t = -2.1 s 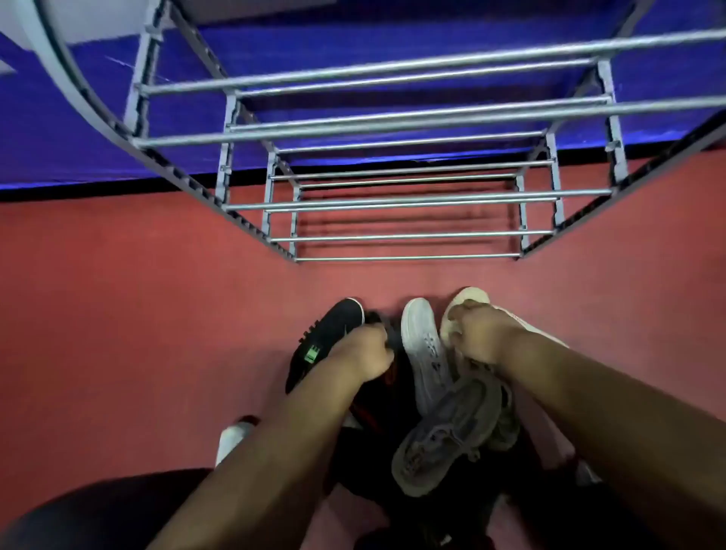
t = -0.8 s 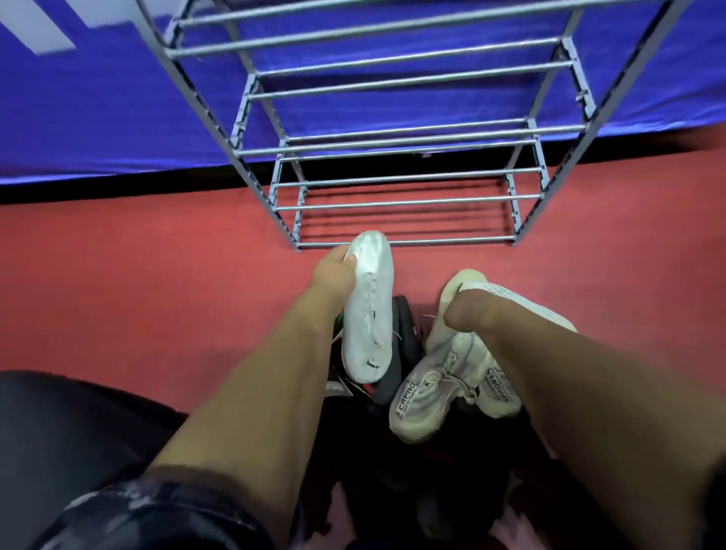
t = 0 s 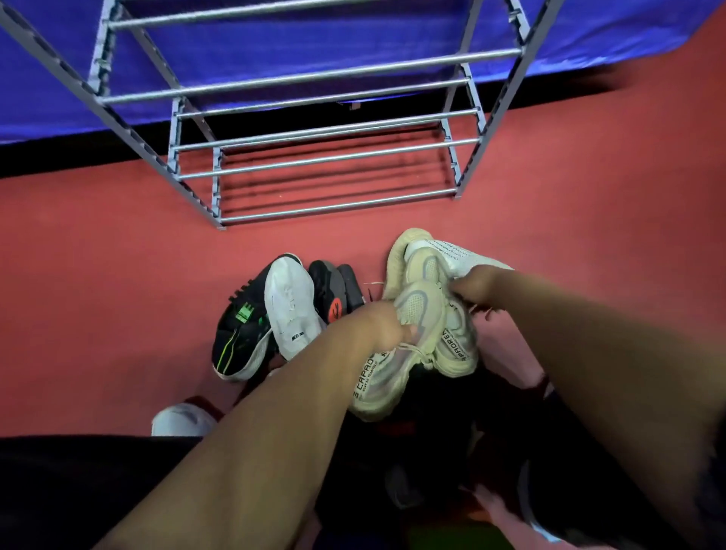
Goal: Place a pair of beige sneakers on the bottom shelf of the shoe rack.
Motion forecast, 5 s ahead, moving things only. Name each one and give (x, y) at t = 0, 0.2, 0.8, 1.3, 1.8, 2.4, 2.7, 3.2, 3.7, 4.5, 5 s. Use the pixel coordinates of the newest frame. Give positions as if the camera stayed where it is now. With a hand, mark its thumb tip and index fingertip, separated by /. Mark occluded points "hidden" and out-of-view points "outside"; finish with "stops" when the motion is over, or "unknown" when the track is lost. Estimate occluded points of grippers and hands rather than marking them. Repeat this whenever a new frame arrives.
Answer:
beige sneaker: (399, 349) (389, 321) (382, 273) (390, 263) (435, 241) (434, 248) (428, 239) (365, 234) (330, 208) (289, 157) (286, 165)
beige sneaker: (451, 327) (451, 327) (451, 327) (384, 315) (374, 269) (374, 268) (367, 262) (265, 257) (256, 229) (239, 161) (244, 167)
left hand: (419, 329)/(396, 327) (396, 292)/(380, 295) (359, 273)/(364, 270) (370, 290)/(365, 282) (431, 330)/(374, 274) (375, 307)/(362, 268) (378, 297)/(346, 272) (287, 285)/(262, 272) (277, 252)/(254, 247) (258, 199)/(249, 203) (264, 200)/(238, 192)
right hand: (452, 288)/(465, 305) (448, 289)/(460, 304) (405, 230)/(401, 265) (406, 315)/(422, 281) (434, 287)/(471, 263) (420, 283)/(457, 268) (408, 258)/(435, 263) (356, 250)/(386, 259) (327, 225)/(347, 233) (286, 186)/(296, 189) (277, 208)/(296, 174)

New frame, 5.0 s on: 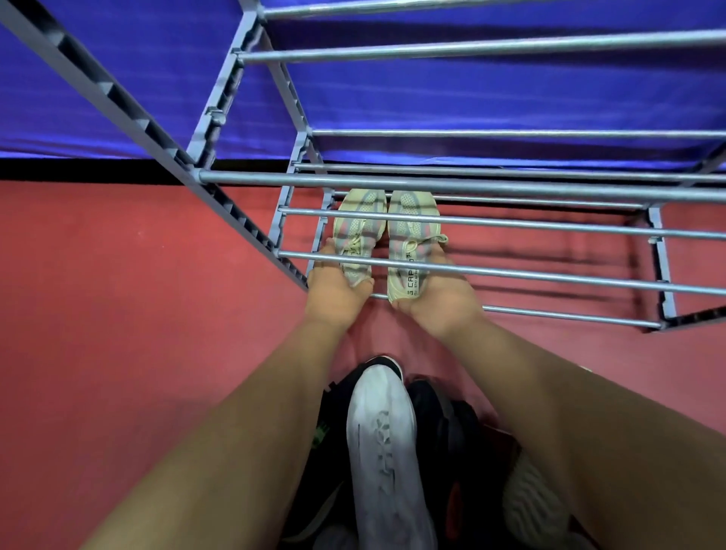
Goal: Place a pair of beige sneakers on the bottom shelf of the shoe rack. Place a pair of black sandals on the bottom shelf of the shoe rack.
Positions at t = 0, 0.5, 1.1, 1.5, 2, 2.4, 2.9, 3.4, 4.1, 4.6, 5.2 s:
white sneaker: (387, 456) (387, 456) (387, 456) (392, 469) (372, 395) (373, 385) (369, 361) stops
black sandal with orange tab: (440, 459) (440, 459) (440, 459) (440, 459) (438, 507) (484, 465) (522, 451) (534, 437) (518, 435) (524, 425) (624, 342)
black sandal with orange tab: outside outside outside outside outside outside outside outside (418, 521) (433, 497) (513, 380)
left hand: (373, 283)/(342, 259) (354, 306)/(335, 275) (357, 372)/(357, 366) (404, 499)/(378, 505) (354, 444)/(350, 435) (371, 496)/(365, 505) outside outside (335, 453)/(349, 374) (348, 480)/(345, 410) (514, 391)/(471, 404)
right hand: (389, 303)/(422, 255) (391, 310)/(412, 300) (466, 371)/(470, 352) (487, 482)/(494, 510) outside (536, 483)/(550, 517) (568, 501)/(562, 483) (506, 544)/(526, 517) (525, 519)/(553, 462) (547, 500)/(571, 459) (607, 409)/(650, 376)

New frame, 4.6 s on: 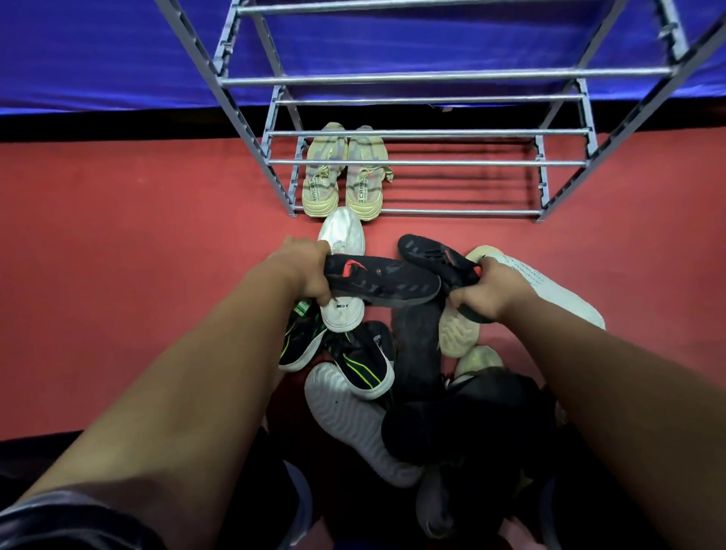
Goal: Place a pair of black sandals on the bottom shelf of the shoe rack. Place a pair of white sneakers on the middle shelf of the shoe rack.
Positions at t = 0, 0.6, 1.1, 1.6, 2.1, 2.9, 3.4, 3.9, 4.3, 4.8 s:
white sneaker: (341, 249) (341, 249) (341, 249) (341, 249) (341, 249) (341, 249) (340, 265) (342, 266) (345, 262) (395, 271)
white sneaker with printed text: (544, 288) (544, 288) (544, 288) (544, 288) (544, 288) (544, 288) (544, 288) (544, 288) (539, 296) (516, 294)
black sandal with orange tab: (444, 270) (500, 211) (504, 161) (509, 158) (515, 161) (521, 175) stops
black sandal with orange tab: (377, 280) (413, 209) (449, 162) (465, 160) (472, 161) (469, 172) stops
left hand: (327, 305)/(323, 269) (430, 235)/(405, 251) (464, 185)/(441, 205) (485, 200)/(454, 202) (486, 204)/(463, 206) (397, 261)/(403, 265) (367, 324)/(327, 311) (379, 318)/(327, 309) (373, 306)/(330, 295) (407, 323)/(374, 302)
right hand: (453, 300)/(470, 281) (488, 243)/(519, 229) (490, 183)/(521, 184) (498, 186)/(539, 170) (513, 192)/(543, 166) (467, 259)/(474, 251) (416, 306)/(425, 301) (472, 290)/(487, 281) (510, 312)/(540, 267) (525, 286)/(538, 280)

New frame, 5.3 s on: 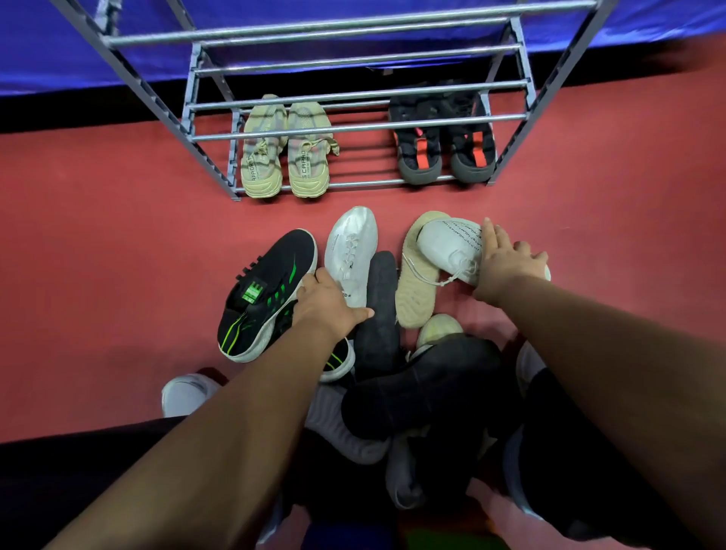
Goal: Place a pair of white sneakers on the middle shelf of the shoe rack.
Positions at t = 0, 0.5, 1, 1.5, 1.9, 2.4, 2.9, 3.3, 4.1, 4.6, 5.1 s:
white sneaker: (351, 256) (352, 257) (338, 271) stops
white sneaker: (338, 426) (338, 426) (338, 426) (310, 409) (306, 292) (301, 278) (345, 258) (327, 250) (331, 254) (319, 230) (377, 252)
white sneaker with printed text: (467, 252) (454, 226) (389, 229) (397, 239) (397, 235) (370, 243) (398, 204) (392, 225) (401, 236) (402, 246) (402, 246)
left hand: (372, 312)/(328, 278) (371, 311)/(339, 280) (292, 390)/(276, 411) (269, 357)/(264, 362) (293, 254)/(286, 268) (351, 309)/(297, 299) (378, 299)/(320, 274) (345, 300)/(300, 274) (348, 304)/(308, 279) (333, 262)/(308, 257) (337, 300)/(340, 282)
right hand: (473, 289)/(488, 219) (453, 259)/(483, 231) (385, 278)/(402, 245) (411, 288)/(432, 240) (401, 277)/(434, 250) (384, 279)/(406, 255) (399, 249)/(428, 228) (394, 267)/(430, 246) (409, 279)/(441, 253) (377, 255)/(379, 266) (376, 263)/(396, 257)

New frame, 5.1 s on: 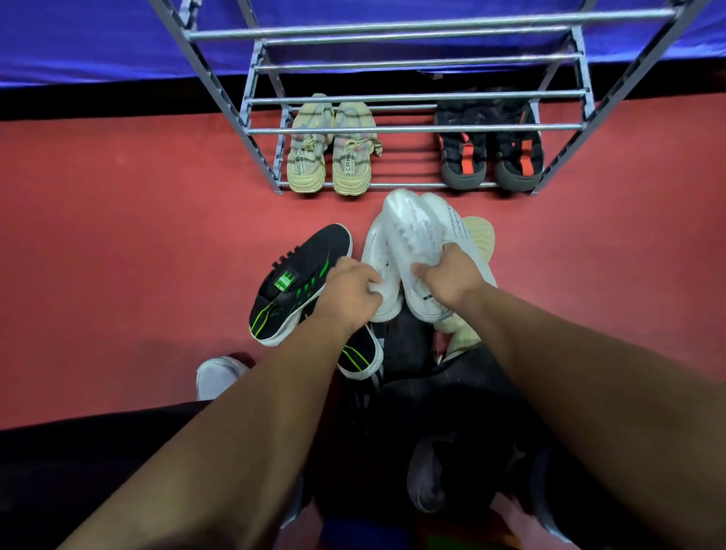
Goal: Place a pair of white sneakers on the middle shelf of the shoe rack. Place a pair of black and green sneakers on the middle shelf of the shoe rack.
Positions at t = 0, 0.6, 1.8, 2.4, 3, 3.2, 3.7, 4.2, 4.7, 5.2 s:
white sneaker: (379, 269) (387, 253) (307, 166) (275, 101) (280, 52) (277, 63) (277, 71) (275, 82) stops
white sneaker: (415, 253) (434, 236) (390, 187) (384, 92) (360, 54) (352, 53) (336, 72) (336, 81) stops
black and green sneaker: (358, 350) (358, 350) (358, 350) (358, 350) (358, 350) (358, 350) (358, 350) (358, 350) (356, 331) (349, 321)
left hand: (374, 297)/(377, 280) (406, 307)/(362, 281) (334, 229)/(296, 209) (300, 132)/(267, 134) (297, 97)/(274, 100) (292, 101)/(268, 99) (291, 111)/(259, 97) (302, 226)/(300, 239) (359, 340)/(329, 324) (317, 294)/(264, 292)
right hand: (415, 264)/(434, 259) (425, 247)/(461, 236) (416, 208)/(441, 198) (370, 136)/(410, 120) (339, 89)/(379, 82) (317, 87)/(367, 85) (303, 125)/(352, 85) (388, 196)/(393, 178) (371, 337)/(378, 329) (363, 363)/(375, 307)

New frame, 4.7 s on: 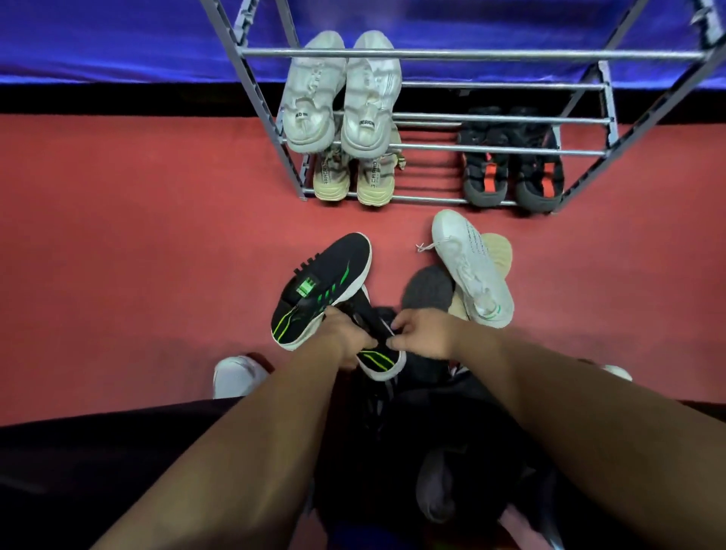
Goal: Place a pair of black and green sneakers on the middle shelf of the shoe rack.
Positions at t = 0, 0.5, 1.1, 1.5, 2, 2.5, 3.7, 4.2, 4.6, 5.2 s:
black and green sneaker: (320, 289) (328, 280) (302, 251) (371, 265) (368, 264) (367, 258) (520, 194) (562, 148) (578, 107) (573, 81)
black and green sneaker: (372, 338) (367, 328) (355, 290) (334, 321) (327, 307) (324, 302) (432, 238) (490, 155) (513, 101) (517, 72)
left hand: (377, 347)/(348, 329) (339, 299)/(286, 294) (313, 255)/(306, 272) (359, 255)/(346, 276) (355, 348)/(303, 330) (353, 349)/(311, 331) (455, 266)/(416, 260) (504, 190)/(453, 190) (522, 152)/(481, 149) (532, 113)/(475, 106)
right hand: (391, 345)/(396, 337) (380, 369)/(393, 316) (368, 335)/(386, 318) (412, 300)/(408, 298) (361, 314)/(397, 281) (354, 308)/(392, 264) (533, 235)/(552, 202) (571, 201)/(604, 168) (578, 148)/(597, 134) (559, 121)/(594, 104)

